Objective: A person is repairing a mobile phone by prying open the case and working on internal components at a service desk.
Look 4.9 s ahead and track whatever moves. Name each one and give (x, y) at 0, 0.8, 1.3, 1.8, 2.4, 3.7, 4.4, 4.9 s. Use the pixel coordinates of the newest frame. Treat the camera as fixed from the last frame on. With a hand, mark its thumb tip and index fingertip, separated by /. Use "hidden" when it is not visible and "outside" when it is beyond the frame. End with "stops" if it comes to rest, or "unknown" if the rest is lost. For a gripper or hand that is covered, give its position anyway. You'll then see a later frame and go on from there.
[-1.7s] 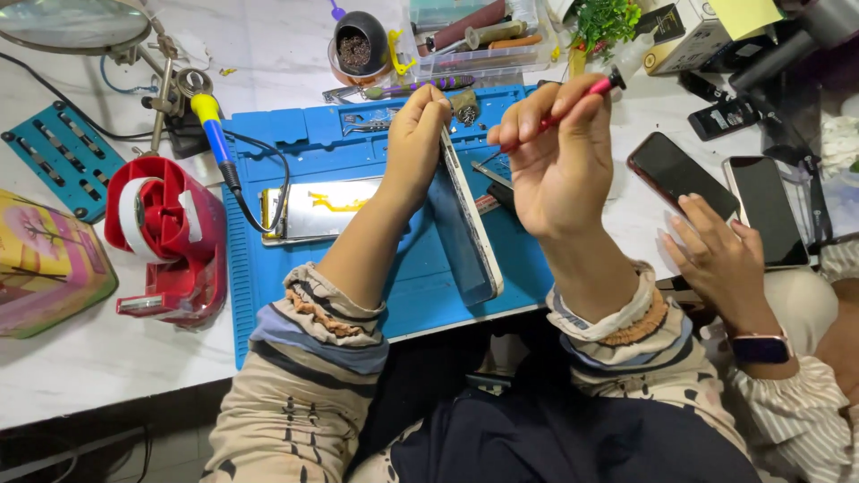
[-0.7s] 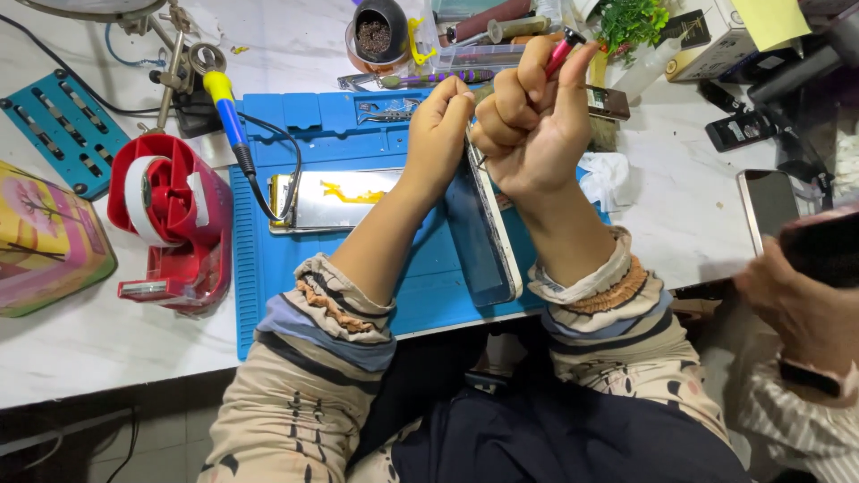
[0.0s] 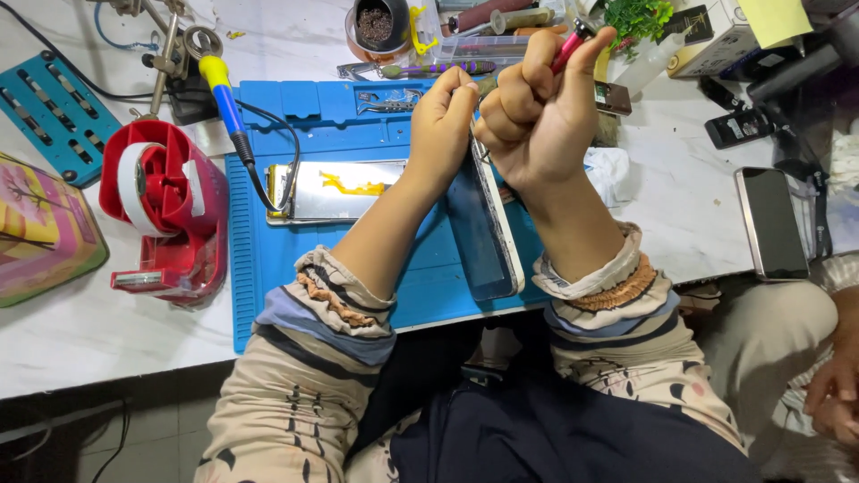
white-framed phone with dark screen: (481, 207) (483, 209) (483, 209) (486, 209) (481, 207) (484, 202) (482, 210) (466, 228)
pink precision screwdriver with black cap: (540, 86) (542, 94) (494, 141) (477, 108) (547, 128) (567, 111) (504, 115) (466, 183)
right hand: (606, 39)/(544, 92) (608, 48)/(548, 97) (511, 148)/(488, 169) (483, 99)/(480, 139) (602, 115)/(541, 138) (594, 110)/(541, 131) (476, 116)/(499, 119) (478, 163)/(460, 179)

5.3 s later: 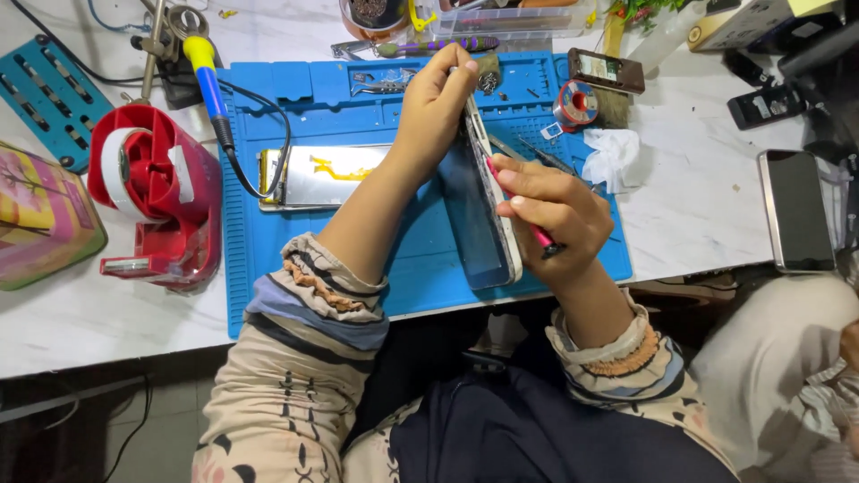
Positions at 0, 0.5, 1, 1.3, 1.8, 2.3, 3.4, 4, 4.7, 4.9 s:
pink precision screwdriver with black cap: (519, 205) (542, 170) (562, 153) (513, 208) (578, 226) (566, 194) (531, 135) (550, 169) (535, 157) (521, 175)
left hand: (472, 66)/(464, 90) (460, 69)/(459, 90) (473, 73)/(471, 88) (479, 84)/(470, 90) (472, 84)/(469, 90) (473, 86)/(469, 90) (464, 83)/(465, 88) (477, 86)/(474, 92) stops
right hand: (504, 200)/(514, 205) (526, 166)/(541, 169) (549, 149)/(561, 149) (502, 198)/(509, 202) (568, 225)/(584, 216) (552, 187)/(596, 146) (515, 135)/(555, 92) (645, 153)/(593, 166) (580, 94)/(565, 133) (521, 177)/(516, 193)

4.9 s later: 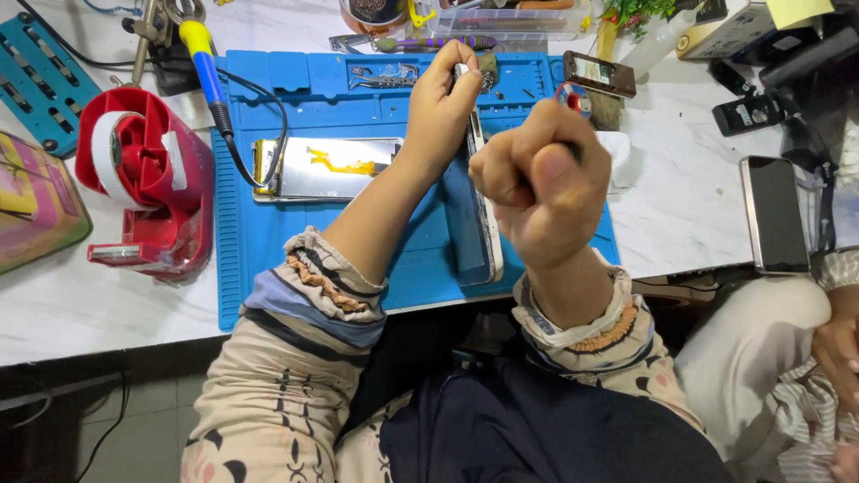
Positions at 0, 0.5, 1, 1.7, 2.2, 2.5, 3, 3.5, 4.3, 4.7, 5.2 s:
white-framed phone with dark screen: (466, 186) (469, 184) (484, 188) (485, 187) (489, 187) (488, 189) (489, 184) (491, 186) (487, 188) stops
pink precision screwdriver with black cap: (530, 164) (492, 205) (596, 151) (606, 140) (607, 123) (557, 105) (559, 78) (557, 89) (555, 88) (566, 130) (537, 155)
left hand: (476, 75)/(475, 82) (490, 85)/(483, 82) (510, 135)/(493, 81) (507, 133)/(492, 83) (507, 132)/(494, 78) (515, 132)/(500, 76) (506, 130)/(500, 77) (514, 131)/(504, 75) (508, 130)/(495, 79) (506, 131)/(500, 79) (497, 133)/(497, 81)
right hand: (533, 163)/(522, 182) (475, 197)/(481, 217) (664, 108)/(630, 140) (689, 113)/(642, 141) (675, 88)/(632, 125) (570, 47)/(550, 100) (566, 7)/(574, 51) (567, 24)/(569, 72) (586, 15)/(574, 66) (557, 120)/(536, 154) (523, 144)/(506, 173)

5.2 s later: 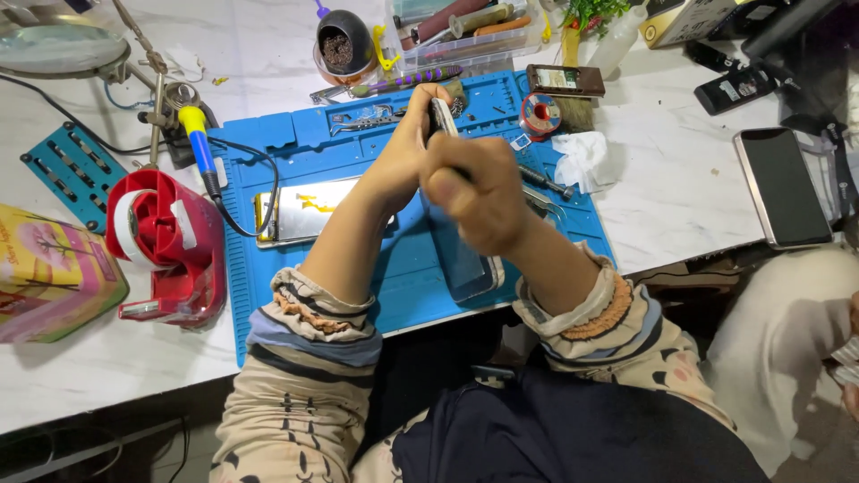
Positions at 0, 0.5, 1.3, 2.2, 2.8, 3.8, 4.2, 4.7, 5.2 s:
pink precision screwdriver with black cap: (463, 174) (473, 148) (426, 224) (499, 166) (501, 151) (475, 250) (514, 178) (497, 170) (499, 167)
left hand: (457, 154)/(448, 108) (456, 154)/(445, 106) (462, 148)/(439, 110) (455, 126)/(443, 107) (454, 129)/(443, 110) (454, 130)/(446, 110) (454, 133)/(446, 112) stops
right hand: (440, 168)/(446, 193) (461, 144)/(464, 166) (398, 279)/(427, 278) (535, 159)/(512, 187) (537, 107)/(519, 146) (477, 295)/(483, 285) (564, 147)/(554, 179) (533, 161)/(501, 188) (517, 141)/(491, 159)

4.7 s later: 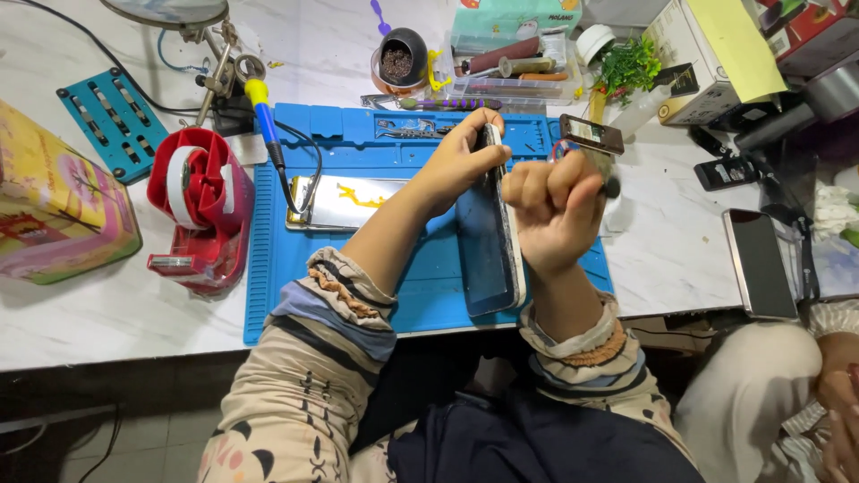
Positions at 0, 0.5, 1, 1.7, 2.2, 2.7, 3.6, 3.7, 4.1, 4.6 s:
pink precision screwdriver with black cap: (561, 190) (579, 184) (570, 180) (560, 168) (530, 137) (509, 173) (493, 215) (478, 228) (463, 238) (556, 166)
right hand: (601, 186)/(557, 208) (603, 164)/(570, 177) (617, 154)/(574, 189) (637, 134)/(566, 174) (552, 79)/(532, 147) (525, 138)/(519, 191) (480, 200)/(497, 228) (452, 224)/(485, 240) (434, 245)/(474, 246) (601, 120)/(565, 171)

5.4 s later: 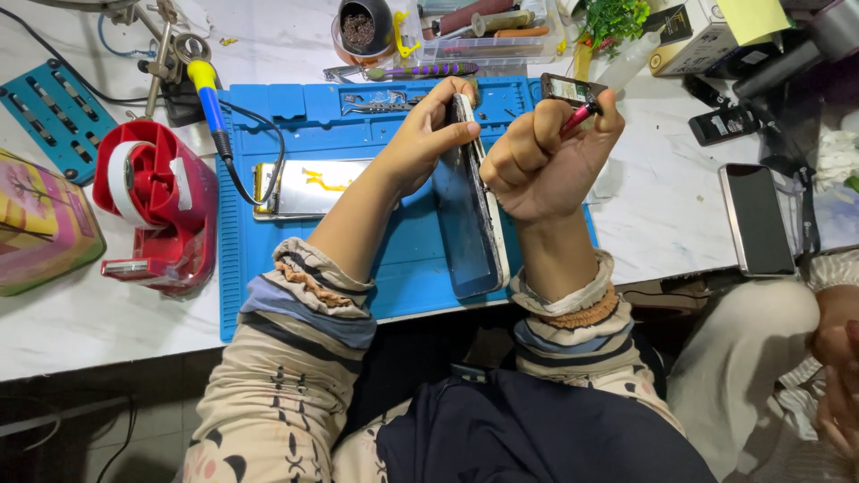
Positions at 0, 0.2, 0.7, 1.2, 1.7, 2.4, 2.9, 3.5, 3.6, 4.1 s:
pink precision screwdriver with black cap: (545, 144) (546, 145) (543, 151) (554, 197) (555, 243) (549, 206) (515, 152) (531, 198) (528, 168) (490, 226)
right hand: (606, 95)/(554, 149) (605, 98)/(555, 149) (606, 109)/(556, 158) (627, 203)/(561, 214) (617, 288)/(556, 265) (614, 181)/(558, 220) (556, 91)/(522, 165) (587, 162)/(535, 204) (576, 124)/(533, 182) (495, 229)/(497, 245)

